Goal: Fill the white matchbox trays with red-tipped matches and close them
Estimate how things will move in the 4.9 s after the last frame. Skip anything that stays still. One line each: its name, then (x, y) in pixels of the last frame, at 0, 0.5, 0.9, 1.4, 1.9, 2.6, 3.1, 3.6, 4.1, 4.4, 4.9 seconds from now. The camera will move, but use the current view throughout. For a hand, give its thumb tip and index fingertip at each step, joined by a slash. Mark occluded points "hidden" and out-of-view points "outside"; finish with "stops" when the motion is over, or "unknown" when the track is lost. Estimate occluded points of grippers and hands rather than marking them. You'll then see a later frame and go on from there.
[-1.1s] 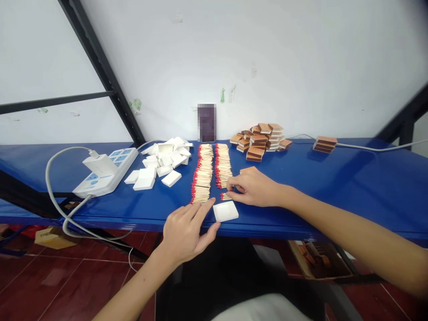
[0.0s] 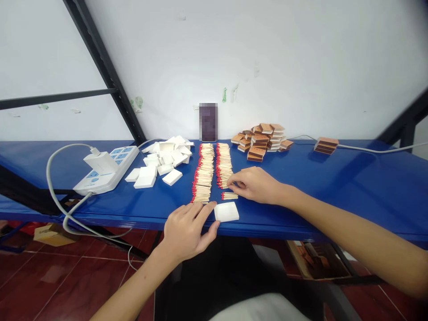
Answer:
right hand: (231, 186)/(230, 189) (232, 186)/(233, 189) (233, 186)/(233, 189) (232, 186)/(233, 189) (230, 186)/(229, 189) (233, 188)/(234, 192) (232, 193)/(231, 192) (234, 200)/(230, 194) (235, 198)/(234, 195) (236, 199)/(235, 195) (237, 200)/(238, 196)

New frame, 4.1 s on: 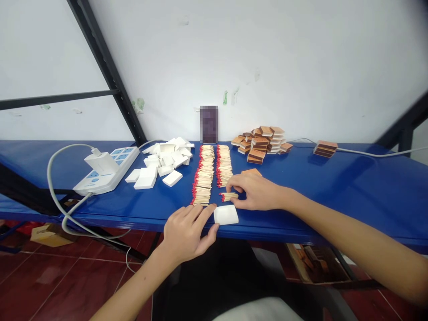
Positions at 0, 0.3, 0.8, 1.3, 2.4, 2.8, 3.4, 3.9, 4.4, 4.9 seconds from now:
small bunch of red-tipped matches: (229, 196) (229, 197) (231, 198) (230, 197) (229, 195) (228, 195) (229, 191) (226, 208) (224, 212) (224, 218)
right hand: (235, 200)/(234, 197) (236, 201)/(235, 197) (237, 202)/(238, 198) (234, 200)/(235, 201) (237, 198)/(239, 196) (236, 199)/(238, 195) (236, 196)/(235, 194) (233, 215)/(232, 211) (228, 216)/(236, 217) (230, 217)/(237, 225)

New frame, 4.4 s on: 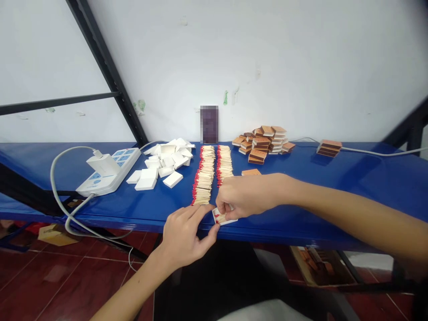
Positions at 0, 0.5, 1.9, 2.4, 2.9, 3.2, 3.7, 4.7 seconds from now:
right hand: (228, 218)/(236, 219) (230, 219)/(238, 227) (239, 199)/(240, 198) (232, 215)/(238, 215) (232, 210)/(243, 218) (233, 210)/(243, 216) (232, 183)/(235, 189) (229, 186)/(228, 184)

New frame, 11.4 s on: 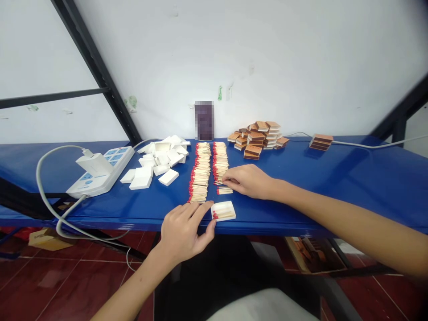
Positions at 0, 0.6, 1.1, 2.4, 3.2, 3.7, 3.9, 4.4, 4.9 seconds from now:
right hand: (225, 182)/(228, 186) (226, 182)/(229, 186) (227, 181)/(228, 185) (225, 189)/(226, 191) (226, 195)/(229, 194) (227, 196)/(230, 198) (229, 195)/(229, 199) (225, 193)/(229, 195) (229, 194)/(232, 196)

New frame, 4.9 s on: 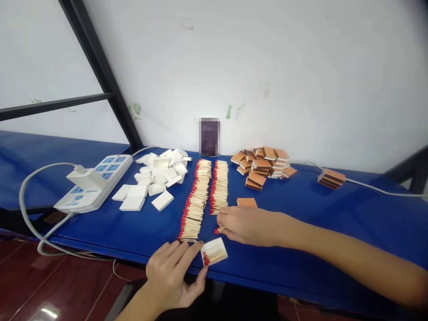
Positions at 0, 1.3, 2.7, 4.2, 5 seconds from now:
small bunch of red-tipped matches: (222, 230) (221, 239) (213, 255) stops
right hand: (225, 233)/(228, 234) (227, 247)/(228, 246) (221, 259)/(227, 267) (217, 249)/(229, 256) (229, 223)/(232, 223)

